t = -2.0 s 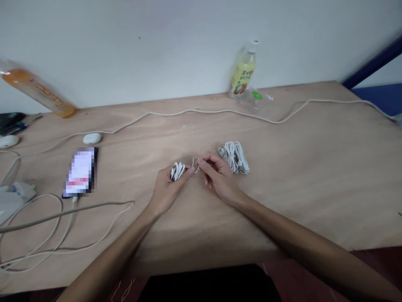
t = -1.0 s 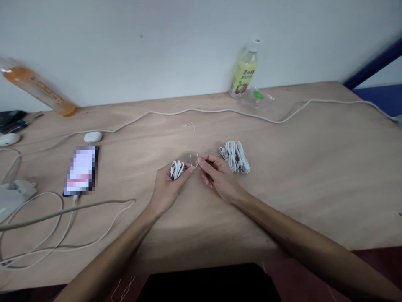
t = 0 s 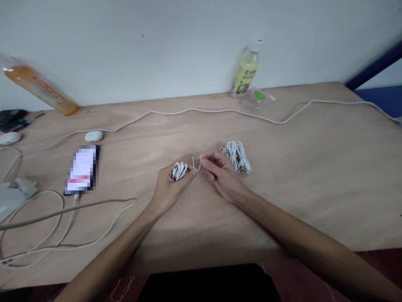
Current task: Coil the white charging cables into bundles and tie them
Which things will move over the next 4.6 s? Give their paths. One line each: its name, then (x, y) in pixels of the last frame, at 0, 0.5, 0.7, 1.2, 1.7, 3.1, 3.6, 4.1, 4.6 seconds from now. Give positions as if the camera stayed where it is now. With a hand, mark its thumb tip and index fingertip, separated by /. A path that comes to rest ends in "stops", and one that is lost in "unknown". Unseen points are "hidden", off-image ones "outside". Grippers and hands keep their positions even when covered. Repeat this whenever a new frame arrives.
white charging cable: (179, 171) (178, 170) (178, 170) (179, 171) (178, 170) (168, 162) (169, 164) (174, 170) (177, 175)
left hand: (197, 170)/(194, 174) (196, 169)/(193, 173) (196, 168)/(193, 172) (197, 170)/(194, 174) (195, 169)/(194, 172) (182, 156)/(181, 155) (182, 156)/(180, 155) (175, 151)/(182, 153) (181, 156)/(197, 159)
right hand: (198, 158)/(200, 161) (198, 159)/(195, 160) (197, 159)/(195, 160) (197, 159)/(196, 161) (197, 159)/(196, 159) (193, 164)/(193, 169) unknown

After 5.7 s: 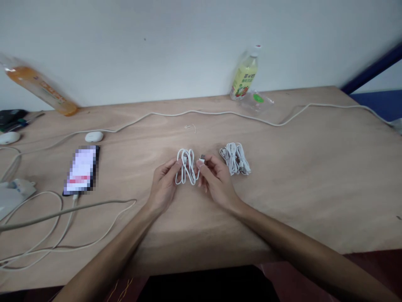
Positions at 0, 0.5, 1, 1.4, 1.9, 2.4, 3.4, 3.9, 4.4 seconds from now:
white charging cable: (187, 167) (189, 172) (186, 174) (186, 175) (187, 177) (192, 172) (204, 162) (205, 160) (192, 168)
left hand: (188, 158)/(190, 167) (188, 159)/(189, 161) (193, 163)/(181, 168) (190, 161)/(177, 166) (181, 156)/(178, 156) (186, 156)/(182, 163) (194, 165)/(196, 168) (188, 161)/(185, 169) (182, 153)/(181, 173)
right hand: (194, 159)/(198, 167) (199, 158)/(198, 178) (190, 168)/(187, 184) (187, 169)/(190, 190) (190, 166)/(189, 188) (196, 159)/(197, 181) (207, 143)/(214, 166) (209, 141)/(214, 166) (200, 160)/(201, 179)

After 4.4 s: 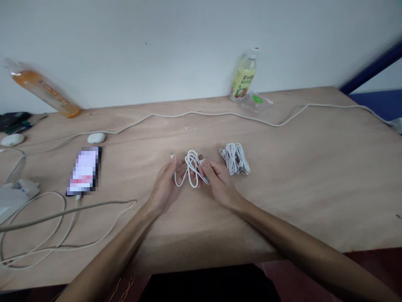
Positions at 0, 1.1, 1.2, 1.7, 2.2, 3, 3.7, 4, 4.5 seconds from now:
white charging cable: (193, 168) (190, 166) (190, 167) (188, 168) (184, 166) (187, 163) (187, 163) (187, 165) (190, 166)
left hand: (183, 153)/(182, 173) (176, 152)/(183, 164) (178, 152)/(185, 165) (180, 153)/(186, 165) (171, 150)/(176, 166) (168, 149)/(178, 157) (170, 150)/(179, 156) (176, 153)/(185, 157) (185, 157)/(193, 160)
right hand: (201, 160)/(202, 178) (205, 152)/(198, 170) (203, 153)/(197, 172) (202, 157)/(195, 173) (200, 154)/(192, 169) (210, 147)/(202, 159) (206, 152)/(194, 162) (196, 161)/(187, 169) (191, 165)/(182, 176)

